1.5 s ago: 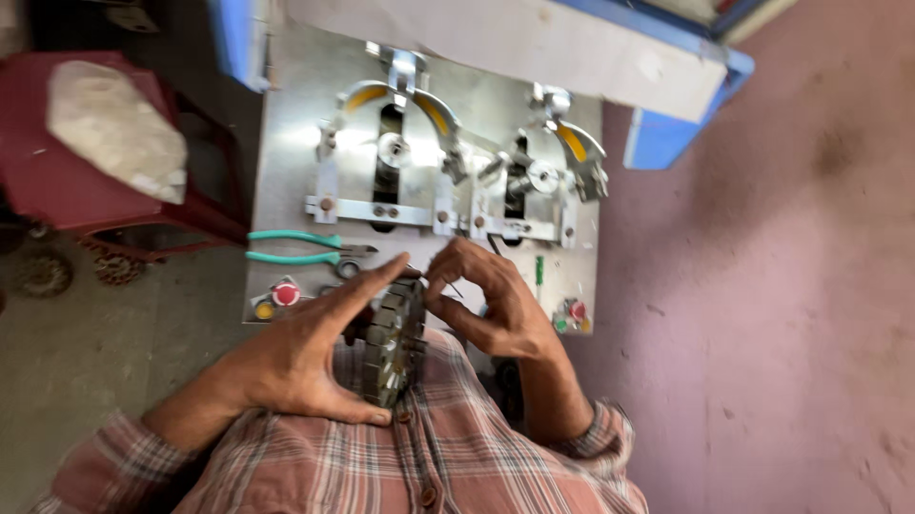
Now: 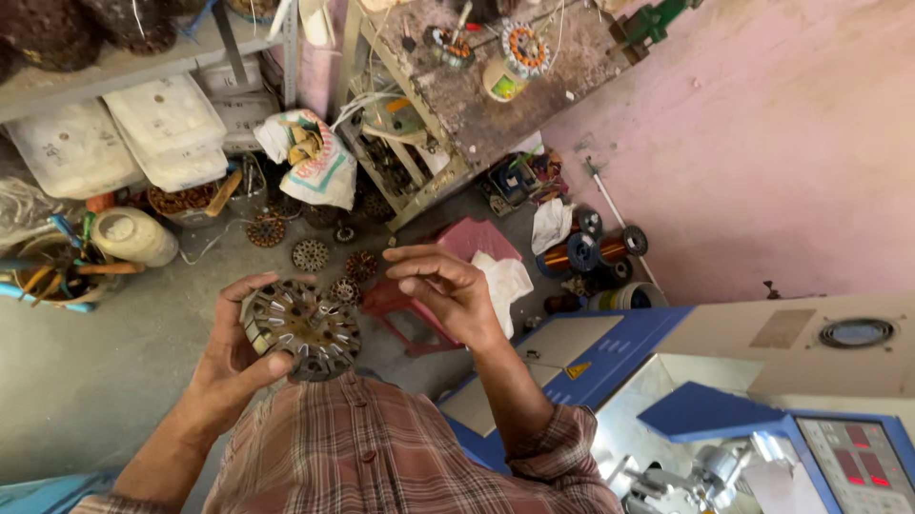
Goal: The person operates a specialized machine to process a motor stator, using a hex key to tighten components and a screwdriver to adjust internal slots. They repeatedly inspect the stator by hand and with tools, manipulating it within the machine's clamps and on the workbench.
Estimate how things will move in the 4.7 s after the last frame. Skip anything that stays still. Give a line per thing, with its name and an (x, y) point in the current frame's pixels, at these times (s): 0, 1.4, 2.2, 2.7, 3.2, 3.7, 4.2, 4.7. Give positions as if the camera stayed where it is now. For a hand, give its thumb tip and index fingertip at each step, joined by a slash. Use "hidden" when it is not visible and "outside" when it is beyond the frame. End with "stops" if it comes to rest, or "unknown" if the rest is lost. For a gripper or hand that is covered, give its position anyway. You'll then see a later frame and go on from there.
round slotted motor stator with shaft: (303, 330) (235, 97) (405, 122) (469, 222) (469, 236) (467, 210) (463, 214) (486, 247)
long red-handled screwdriver: hidden (487, 159) (420, 368) (422, 418) (413, 431) (401, 395) (390, 390) (380, 397)
thin varnish-stained slotted disc: (307, 326) (237, 97) (409, 123) (473, 222) (473, 237) (471, 212) (468, 217) (491, 252)
left hand: (287, 358)/(270, 276) (215, 126)/(231, 46) (373, 198)/(423, 48) (418, 304)/(498, 153) (413, 327)/(509, 167) (411, 306)/(509, 138) (404, 307)/(513, 147) (423, 333)/(538, 195)
right hand: (405, 284)/(395, 273) (486, 148)/(495, 152) (417, 434)/(442, 399) (403, 492)/(442, 455) (381, 505)/(424, 475) (356, 476)/(404, 452) (347, 451)/(392, 439) (330, 453)/(374, 412)

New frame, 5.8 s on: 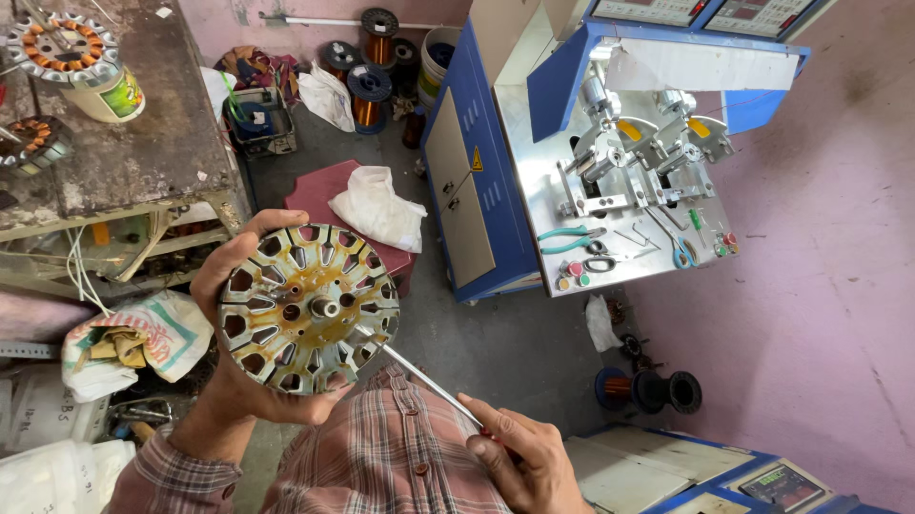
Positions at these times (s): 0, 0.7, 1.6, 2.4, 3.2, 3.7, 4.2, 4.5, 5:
round slotted motor stator with shaft: (309, 308) (309, 299) (306, 295) (321, 300) (348, 331) (380, 356) (294, 402) (262, 478) outside
long red-handled screwdriver: (446, 395) (444, 390) (441, 391) (453, 378) (480, 378) (454, 322) (488, 276) (436, 305) (304, 374)
thin varnish-stained slotted disc: (310, 307) (310, 297) (309, 294) (324, 298) (349, 329) (428, 383) (454, 334) (423, 343) (297, 465)
left hand: (349, 377)/(245, 242) (351, 359)/(250, 239) (347, 356)/(255, 235) (342, 373)/(281, 236) (330, 399)/(351, 253) (365, 422)/(397, 286) (310, 463)/(277, 332) (295, 498)/(214, 445) outside
right hand: (474, 437)/(467, 395) (466, 430)/(448, 399) (464, 423)/(441, 405) (467, 414)/(452, 377) (491, 410)/(476, 364) (503, 369)/(472, 361) (484, 320)/(488, 315) (440, 340)/(446, 332) (332, 398)/(332, 390)

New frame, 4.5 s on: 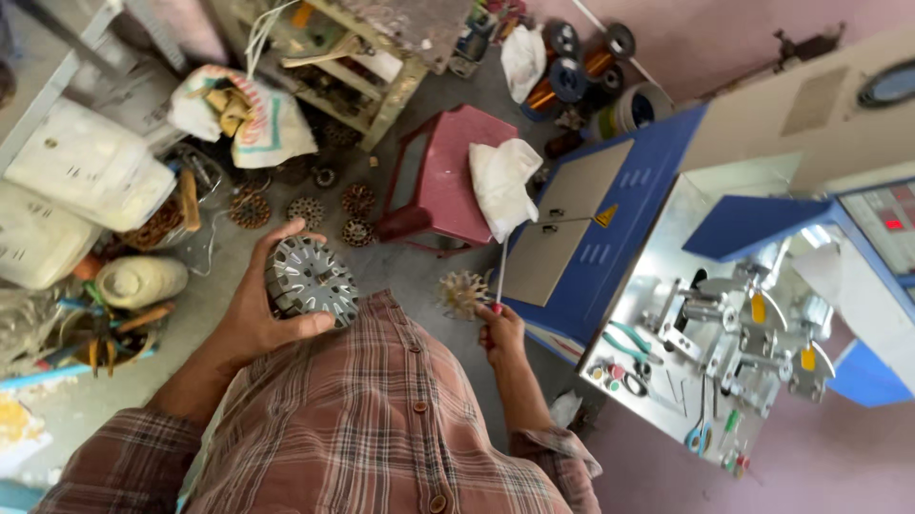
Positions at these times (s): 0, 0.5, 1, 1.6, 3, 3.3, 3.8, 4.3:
round slotted motor stator with shaft: (310, 283) (199, 337) (296, 236) (593, 315) outside outside outside outside
long red-handled screwdriver: (500, 278) (369, 228) (469, 323) (599, 396) outside outside outside (875, 503)
thin varnish-stained slotted disc: (463, 294) (282, 271) stops
left hand: (322, 322)/(299, 224) (226, 361)/(157, 292) (285, 283)/(297, 164) (606, 322)/(593, 264) outside/(822, 503) outside/(820, 492) (847, 510)/(837, 488) outside/(844, 500)
right hand: (477, 305)/(487, 304) (371, 264)/(374, 258) (457, 347)/(458, 345) (564, 379)/(627, 374) outside outside outside outside

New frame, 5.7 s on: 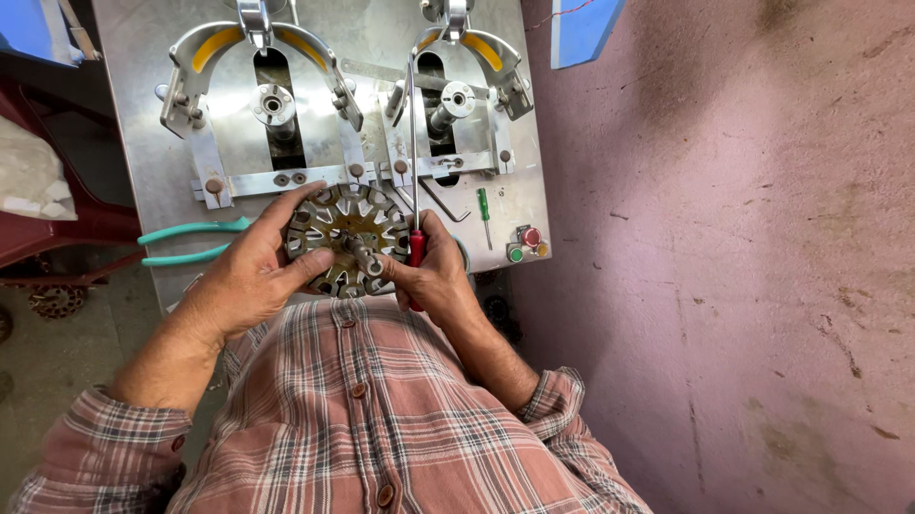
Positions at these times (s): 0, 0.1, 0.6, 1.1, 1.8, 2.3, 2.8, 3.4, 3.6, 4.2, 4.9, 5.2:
round slotted motor stator with shaft: (347, 241) (349, 241) (347, 249) (347, 250) (324, 244) (341, 230) (319, 188) (302, 83) (297, 79) (287, 78) (307, 129) (316, 138)
long red-handled screwdriver: (415, 193) (415, 195) (417, 187) (427, 187) (499, 246) (498, 226) (489, 195) stops
left hand: (332, 256)/(327, 190) (327, 249)/(329, 195) (319, 239)/(330, 220) (326, 242)/(334, 222) (277, 215)/(291, 214) (301, 207)/(310, 196) (277, 156)/(297, 156) (242, 64)/(266, 68) (262, 94)/(257, 85) (279, 103)/(264, 82) (304, 130)/(303, 148) (307, 140)/(307, 164)
right hand: (369, 253)/(394, 235) (369, 255)/(394, 235) (385, 249)/(400, 243) (390, 248)/(405, 238) (492, 282)/(495, 278) (485, 256)/(503, 240) (443, 216)/(457, 191) (316, 105)/(308, 65) (316, 95)/(301, 55) (301, 86)/(298, 37) (305, 149)/(346, 82) (306, 150)/(345, 94)

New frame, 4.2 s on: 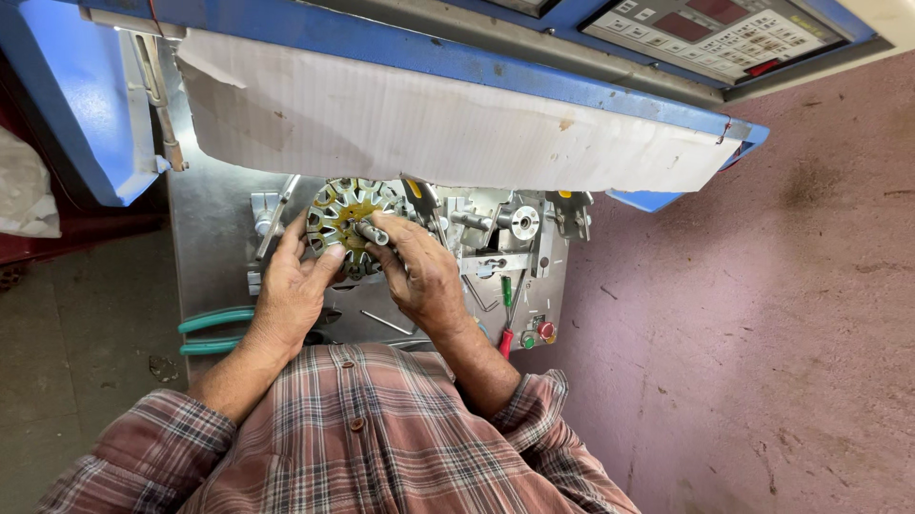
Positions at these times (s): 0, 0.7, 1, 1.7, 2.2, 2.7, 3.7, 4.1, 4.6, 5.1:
round slotted motor stator with shaft: (353, 228) (356, 260) (363, 269) (358, 255) (367, 253) (368, 251) (366, 276) (366, 271) (364, 264) (360, 234)
left hand: (339, 248)/(318, 205) (350, 255)/(341, 263) (351, 263)/(344, 279) (347, 245)/(343, 236) (354, 226)/(335, 211) (354, 228)/(341, 220) (337, 267)/(340, 245) (350, 258)/(352, 250) (352, 248)/(353, 245) (352, 236)/(346, 218)
right hand: (371, 250)/(380, 211) (354, 289)/(407, 231) (355, 289)/(404, 242) (358, 292)/(405, 229) (358, 290)/(405, 225) (362, 290)/(405, 218) (358, 294)/(394, 254) (357, 294)/(395, 257) (359, 292)/(402, 231) (361, 282)/(409, 206)

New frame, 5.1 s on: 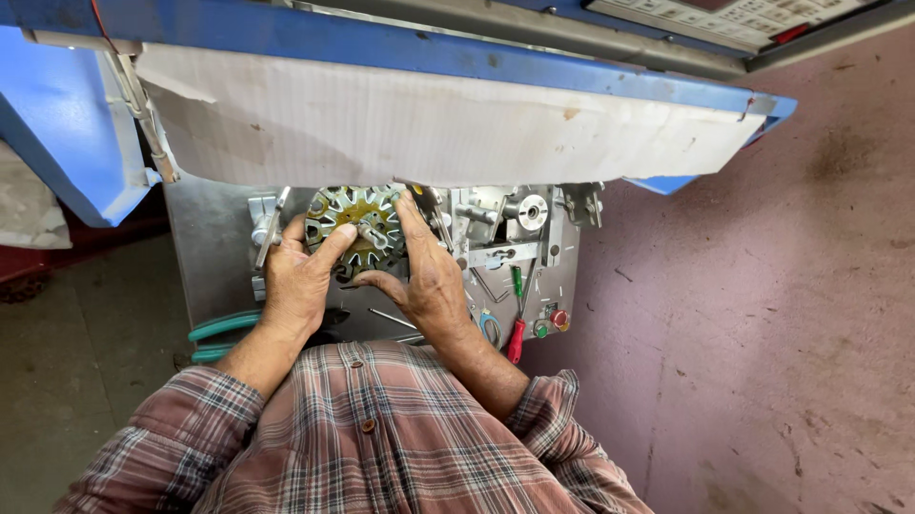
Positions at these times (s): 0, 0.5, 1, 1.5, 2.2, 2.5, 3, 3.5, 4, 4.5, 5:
round slotted motor stator with shaft: (356, 228) (369, 238) (370, 253) (375, 254) (351, 215) (349, 216) (346, 216) (357, 221) stops
long silver hex key: (393, 318) (393, 318) (393, 318) (393, 318) (387, 302) (375, 274) (374, 265) (373, 263) (375, 267) (380, 268) (377, 281)
left hand: (347, 231)/(342, 212) (349, 230)/(346, 215) (352, 241)/(348, 224) (358, 250)/(346, 221) (339, 230)/(330, 212) (341, 233)/(339, 222) (340, 238)/(334, 222) (344, 234)/(345, 221) (349, 239)/(348, 223) (349, 242)/(349, 227) (311, 320)/(302, 293)
right hand: (360, 279)/(404, 197) (363, 285)/(407, 200) (362, 293)/(408, 209) (402, 314)/(432, 263) (409, 333)/(420, 330) (401, 312)/(392, 299) (392, 294)/(383, 277) (387, 296)/(384, 276) (385, 302)/(385, 282) (403, 286)/(388, 271) (402, 316)/(391, 298)

